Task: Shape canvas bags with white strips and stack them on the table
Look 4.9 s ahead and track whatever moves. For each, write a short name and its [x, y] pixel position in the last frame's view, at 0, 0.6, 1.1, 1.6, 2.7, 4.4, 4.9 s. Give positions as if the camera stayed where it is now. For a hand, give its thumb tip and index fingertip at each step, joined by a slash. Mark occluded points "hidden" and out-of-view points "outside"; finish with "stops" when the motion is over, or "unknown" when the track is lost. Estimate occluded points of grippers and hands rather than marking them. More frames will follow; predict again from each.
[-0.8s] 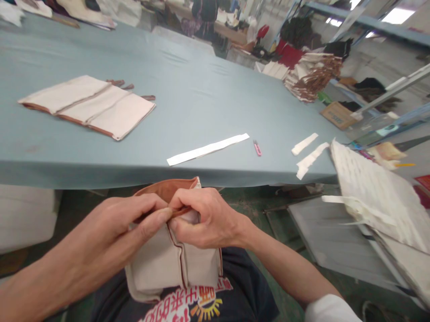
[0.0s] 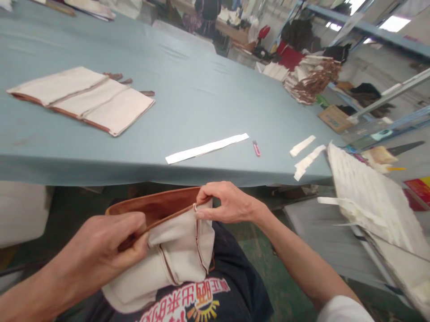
cream canvas bag with brown lining: [165, 246] [184, 240] [183, 237] [183, 239] [191, 240] [184, 228] [194, 230]
left hand: [136, 230]/[126, 253] [177, 221]/[180, 226] [180, 217]/[169, 232] [175, 216]/[172, 230] [168, 225]/[185, 220] [132, 204]/[136, 205] [163, 204]/[171, 186]
right hand: [190, 216]/[198, 210] [181, 226]/[193, 222] [183, 223]/[190, 221] [185, 218]/[188, 218] [185, 221]/[190, 219] [196, 206]/[218, 209] [181, 208]/[187, 211]

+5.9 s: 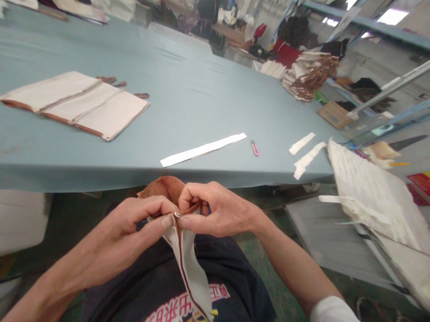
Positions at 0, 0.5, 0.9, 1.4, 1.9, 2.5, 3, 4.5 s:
cream canvas bag with brown lining: [183, 246] [178, 253] [171, 242] [153, 232] [155, 246] [159, 249] [154, 238] [168, 210]
white strip: [204, 149] [204, 149] [204, 149] [204, 149] [204, 149] [204, 149] [204, 149] [208, 142]
left hand: [177, 216]/[173, 238] [170, 222]/[163, 239] [156, 211]/[155, 228] [150, 214]/[151, 217] unknown
right hand: [175, 227]/[187, 217] [170, 232]/[180, 223] [163, 207]/[167, 208] [157, 221]/[166, 216] [166, 241]/[164, 234] [163, 239]/[165, 225] [176, 243]/[166, 234] [182, 148]/[185, 155]

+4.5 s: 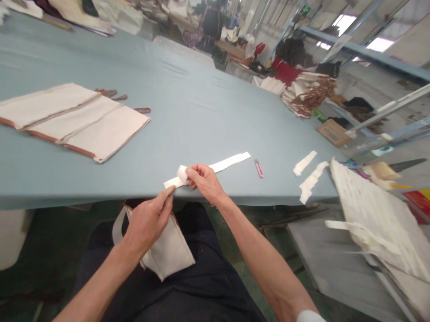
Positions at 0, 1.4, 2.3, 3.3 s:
cream canvas bag with brown lining: [165, 243] [181, 239] [171, 295] outside
white strip: [214, 167] [222, 162] [168, 212] [150, 299]
left hand: [169, 200]/[172, 189] [191, 187]/[187, 178] [165, 219]/[160, 211] [151, 263]/[150, 293]
right hand: [184, 171]/[186, 177] [273, 129]/[271, 133] [171, 192]/[176, 201] [137, 285]/[160, 268]

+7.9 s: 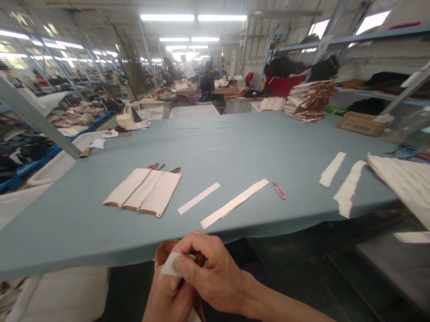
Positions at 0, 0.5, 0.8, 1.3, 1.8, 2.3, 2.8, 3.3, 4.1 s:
cream canvas bag with brown lining: [178, 282] [180, 292] [184, 299] [186, 287] [185, 288] [181, 298] [182, 296] [186, 283] [184, 286]
white strip: [172, 265] [189, 289] [199, 306] [203, 290] [193, 269] [192, 275] [193, 272] [199, 266] [197, 293]
left hand: [197, 260]/[192, 270] [148, 245]/[161, 267] [165, 257]/[173, 273] [182, 262]/[185, 280] [177, 260]/[178, 276] [176, 265]/[177, 287] [178, 263]/[178, 286] [186, 268]/[184, 271] [184, 280]/[188, 282]
right hand: [173, 256]/[176, 261] [187, 299]/[191, 307] [193, 297]/[201, 309] [201, 285]/[209, 298] [183, 262]/[192, 269] [180, 266]/[188, 275] [180, 260]/[184, 269] [186, 257]/[189, 267] [175, 282]/[194, 271]

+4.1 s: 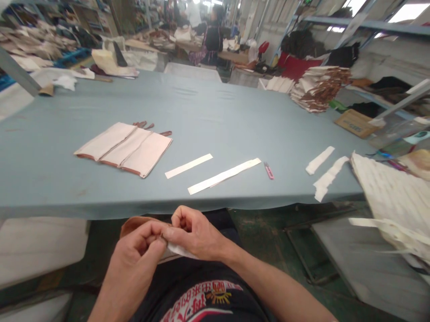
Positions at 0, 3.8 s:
cream canvas bag with brown lining: [165, 241] [172, 284]
left hand: [165, 236]/[168, 239] [160, 259]/[131, 293]
right hand: [155, 237]/[176, 230] [178, 264]/[179, 269]

